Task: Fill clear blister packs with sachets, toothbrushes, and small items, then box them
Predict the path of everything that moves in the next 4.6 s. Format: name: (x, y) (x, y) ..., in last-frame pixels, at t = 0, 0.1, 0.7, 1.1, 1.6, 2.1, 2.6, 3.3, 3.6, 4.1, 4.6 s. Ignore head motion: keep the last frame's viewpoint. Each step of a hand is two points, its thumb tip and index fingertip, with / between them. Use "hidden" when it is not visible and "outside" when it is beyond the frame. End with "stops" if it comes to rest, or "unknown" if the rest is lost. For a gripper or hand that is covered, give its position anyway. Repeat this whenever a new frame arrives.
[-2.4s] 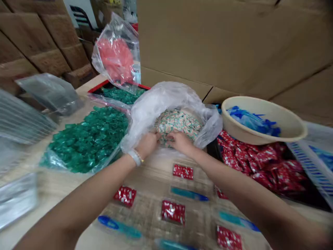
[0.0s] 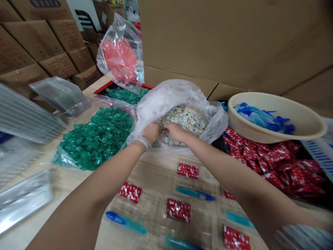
bunch of small white-and-green brush heads: hidden hidden hidden hidden (159, 133) (154, 143) (158, 147) (161, 144) (155, 180) (154, 197) (155, 196)
bunch of small white-and-green brush heads: hidden hidden hidden hidden (165, 133) (165, 133) (166, 146) (173, 145) (205, 168) (219, 186) (211, 173)
left hand: (160, 132)/(159, 131) (161, 131)/(160, 130) (160, 132)/(163, 133) (160, 131)/(163, 132) (159, 136)/(164, 134) (154, 138)/(152, 139) (158, 151)/(156, 151) (164, 146)/(163, 143) (158, 186)/(161, 181) (153, 208)/(156, 204) (155, 206)/(159, 202)
right hand: (168, 132)/(163, 132) (168, 132)/(164, 132) (166, 131)/(163, 130) (168, 134)/(164, 132) (167, 136)/(163, 132) (165, 135)/(163, 134) (169, 149)/(166, 149) (174, 145)/(171, 141) (203, 173)/(199, 168) (223, 193)/(216, 184) (218, 182)/(213, 178)

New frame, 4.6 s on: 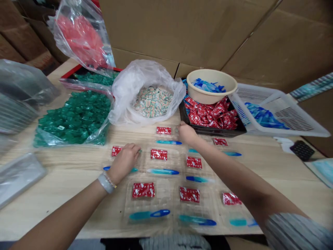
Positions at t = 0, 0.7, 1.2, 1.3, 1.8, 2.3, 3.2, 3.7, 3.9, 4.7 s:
left hand: (138, 153)/(142, 152) (135, 151)/(139, 150) (137, 153)/(140, 152) (146, 150)/(151, 145) (179, 128)/(179, 129) (156, 110)/(158, 110) (147, 114)/(147, 115) (150, 117)/(150, 115) (149, 115)/(150, 115) (150, 118)/(151, 117)
right hand: (181, 132)/(179, 132) (180, 132)/(179, 132) (181, 131)/(179, 128) (183, 132)/(181, 129) (184, 133)/(181, 131) (174, 118)/(175, 121) (152, 117)/(151, 116) (156, 114)/(154, 114) (156, 114)/(155, 114) (158, 119)/(156, 119)

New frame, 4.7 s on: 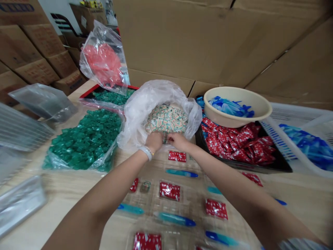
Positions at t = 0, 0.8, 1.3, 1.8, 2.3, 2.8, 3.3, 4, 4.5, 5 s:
bunch of small white-and-green brush heads: hidden (159, 136) (159, 140) (160, 127) (164, 126) (165, 126) (162, 133) (162, 133) (163, 134) (164, 135)
bunch of small white-and-green brush heads: hidden (165, 138) (164, 141) (172, 142) (168, 134) (169, 134) (172, 139) stops
left hand: (161, 141)/(163, 140) (160, 139)/(163, 138) (160, 139)/(163, 140) (161, 128)/(163, 128) (164, 128)/(164, 127) (165, 130)/(166, 128) (163, 132)/(162, 130) (162, 136)/(162, 134) unknown
right hand: (170, 142)/(168, 143) (165, 139)/(163, 136) (165, 143)/(162, 142) (171, 143)/(168, 143) (170, 137)/(167, 137) (172, 138)/(168, 138) (173, 140)/(171, 140) stops

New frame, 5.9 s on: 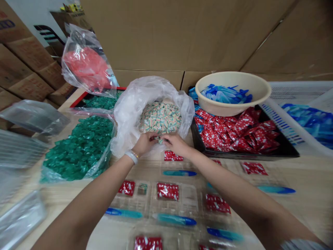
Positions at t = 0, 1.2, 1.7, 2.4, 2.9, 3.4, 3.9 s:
bunch of small white-and-green brush heads: (156, 138) (158, 132) (191, 195) (193, 193) (191, 203) (194, 198) (188, 192)
bunch of small white-and-green brush heads: (161, 141) (164, 132) (214, 194) (174, 233) (174, 239) (175, 243) (175, 243)
left hand: (157, 140)/(160, 137) (158, 134)/(159, 132) (193, 200)/(196, 195) (194, 202)/(194, 199) (183, 207)/(188, 202) (193, 209)/(195, 199) (161, 126)/(163, 126)
right hand: (164, 142)/(160, 140) (167, 137)/(164, 136) (224, 215)/(224, 212) outside outside (203, 210)/(200, 208) (176, 127)/(171, 124)

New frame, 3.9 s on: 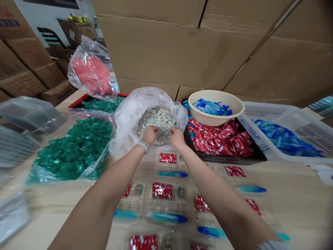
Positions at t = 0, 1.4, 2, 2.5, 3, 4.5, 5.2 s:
left hand: (158, 131)/(160, 132) (162, 131)/(161, 129) (153, 134)/(155, 132) (148, 141)/(152, 140) (150, 144)/(155, 143) stops
right hand: (172, 132)/(167, 130) (169, 131)/(167, 130) (164, 131)/(163, 132) (155, 143)/(153, 142) (156, 144)/(155, 143) (156, 144)/(152, 143) (156, 145)/(154, 146)

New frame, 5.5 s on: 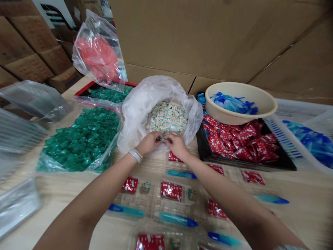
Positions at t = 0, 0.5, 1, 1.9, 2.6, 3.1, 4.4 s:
bunch of small white-and-green brush heads: (163, 138) (163, 138) (163, 138) (160, 138) (161, 133) (164, 132) (166, 130)
left hand: (161, 141)/(163, 140) (161, 141)/(163, 141) (163, 140)/(166, 140) (161, 141)/(162, 142) (161, 136)/(164, 137) (163, 136)/(166, 135) (162, 136)/(168, 134)
right hand: (166, 141)/(164, 140) (166, 137)/(163, 138) (181, 136)/(179, 137) (172, 137)/(168, 136) (172, 128)/(168, 128) (174, 128)/(168, 127) (172, 131)/(169, 130)

